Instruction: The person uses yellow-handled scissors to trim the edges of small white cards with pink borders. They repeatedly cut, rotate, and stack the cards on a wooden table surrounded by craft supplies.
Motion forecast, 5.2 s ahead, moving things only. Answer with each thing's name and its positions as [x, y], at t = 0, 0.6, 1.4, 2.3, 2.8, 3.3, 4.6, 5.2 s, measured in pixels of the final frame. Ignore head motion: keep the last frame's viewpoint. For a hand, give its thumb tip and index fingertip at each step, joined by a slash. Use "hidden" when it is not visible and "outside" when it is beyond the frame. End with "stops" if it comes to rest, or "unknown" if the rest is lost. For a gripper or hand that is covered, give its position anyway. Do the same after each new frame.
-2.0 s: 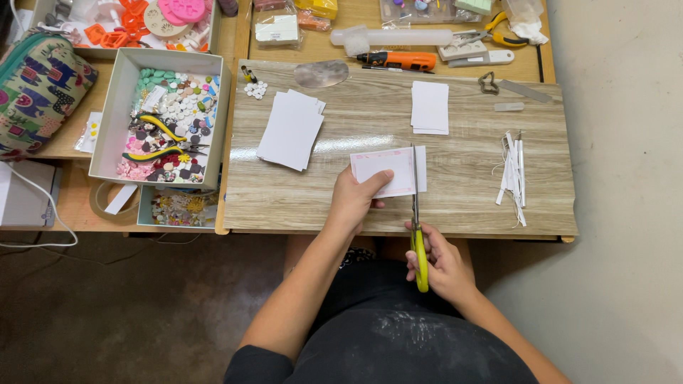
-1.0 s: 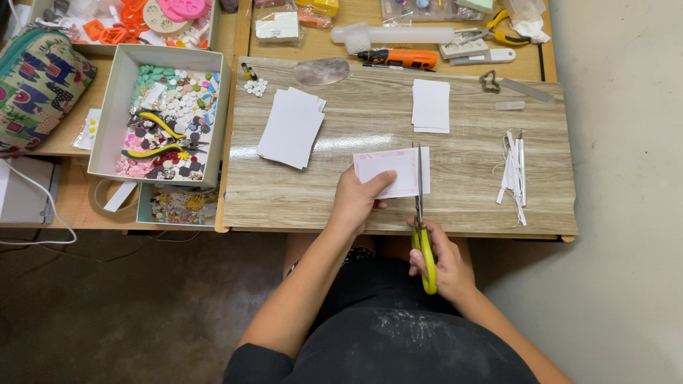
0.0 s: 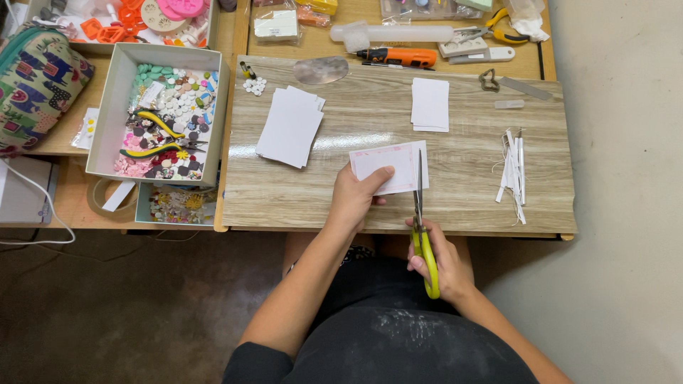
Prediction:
yellow-handled scissors: [420, 227] [420, 228] [419, 223] [419, 222] [419, 222] [422, 219] [443, 156] [444, 162]
white card with pink border: [385, 169] [385, 169] [385, 169] [384, 169] [384, 170] [388, 177] [380, 182] [376, 177]
white paper offcut strip: hidden hidden [421, 163] [421, 164] [421, 164] [425, 171] [408, 171] [408, 171]
left hand: [395, 167]/[382, 164] [395, 168]/[381, 166] [395, 167]/[380, 164] [395, 168]/[381, 167] [396, 169]/[382, 167] [399, 175]/[386, 173] [391, 181]/[377, 180] [387, 177]/[375, 175]
right hand: [412, 257]/[410, 223] [412, 255]/[410, 222] [412, 249]/[410, 223] [409, 247]/[410, 225] [409, 247]/[411, 225] [410, 244]/[412, 222] [416, 185]/[432, 159] [417, 190]/[430, 164]

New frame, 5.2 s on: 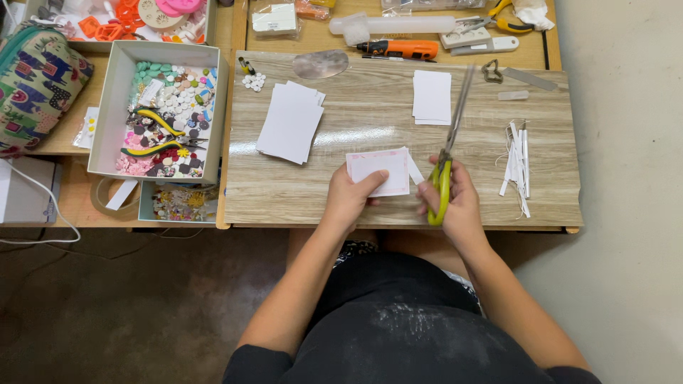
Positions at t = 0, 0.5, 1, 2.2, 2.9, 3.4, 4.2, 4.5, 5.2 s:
yellow-handled scissors: [446, 156] [424, 214] [424, 214] [422, 213] [433, 202] [416, 174] [455, 162] [438, 163] [468, 169]
white card with pink border: [378, 173] [381, 165] [380, 162] [380, 163] [386, 179] [395, 213] [408, 189] [399, 215] [407, 183]
left hand: [389, 172]/[376, 171] [394, 163]/[380, 161] [392, 160]/[378, 157] [393, 160]/[379, 159] [394, 181]/[382, 175] [399, 222]/[393, 206] [405, 185]/[397, 186] [399, 214]/[390, 207] [407, 183]/[397, 181]
right hand: [419, 185]/[433, 159] [412, 245]/[413, 214] [412, 247]/[413, 215] [412, 238]/[412, 217] [420, 229]/[423, 202] [404, 211]/[409, 177] [418, 192]/[436, 163] [414, 204]/[424, 167] [427, 186]/[446, 165]

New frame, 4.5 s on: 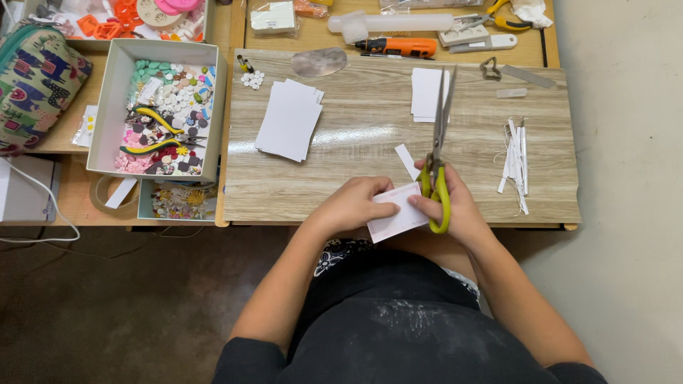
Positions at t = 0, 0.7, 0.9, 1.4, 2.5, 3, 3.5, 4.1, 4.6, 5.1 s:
yellow-handled scissors: [437, 160] [466, 165] [445, 169] [453, 159] [420, 215] [419, 215] [418, 214] stops
white card with pink border: [397, 212] [405, 180] [397, 182] [403, 175] [384, 149] stops
left hand: [397, 211]/[388, 204] [405, 180]/[395, 178] [395, 180]/[387, 174] [400, 175]/[395, 173] [387, 151]/[380, 141] [386, 153]/[380, 144] stops
right hand: [412, 201]/[422, 164] [425, 183]/[444, 162] [410, 199]/[426, 169] [414, 185]/[431, 158] [407, 247]/[408, 208] [405, 247]/[405, 216] [407, 241]/[405, 219] [407, 240]/[405, 222] stops

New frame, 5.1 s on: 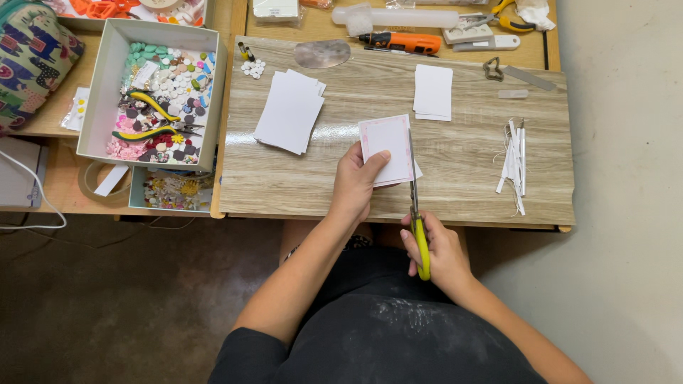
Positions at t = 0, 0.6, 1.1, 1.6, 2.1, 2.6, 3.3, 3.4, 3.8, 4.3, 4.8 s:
yellow-handled scissors: [416, 207] [418, 203] [418, 202] [417, 202] [416, 199] [437, 181] [462, 160] [454, 162] [448, 166] [430, 189] [416, 209]
white card with pink border: [386, 150] [390, 163] [392, 165] [391, 165] [391, 166] [392, 199] [404, 178] [400, 175] [406, 171] [376, 136] [384, 138]
left hand: [389, 153]/[383, 143] [393, 167]/[388, 155] [394, 167]/[390, 157] [394, 167]/[390, 158] [392, 168]/[389, 159] [392, 201]/[389, 195] [393, 184]/[387, 180] [389, 171]/[381, 168] [410, 177]/[400, 172] [376, 141]/[375, 132] [385, 139]/[384, 133]
right hand: [404, 233]/[404, 223] [406, 230]/[406, 216] [407, 228]/[407, 218] [405, 227]/[406, 219] [405, 225]/[406, 216] [417, 206]/[422, 185] [422, 180]/[437, 159] [416, 188]/[430, 165] [409, 188]/[426, 169] [408, 221]/[410, 186] [402, 241]/[405, 208]

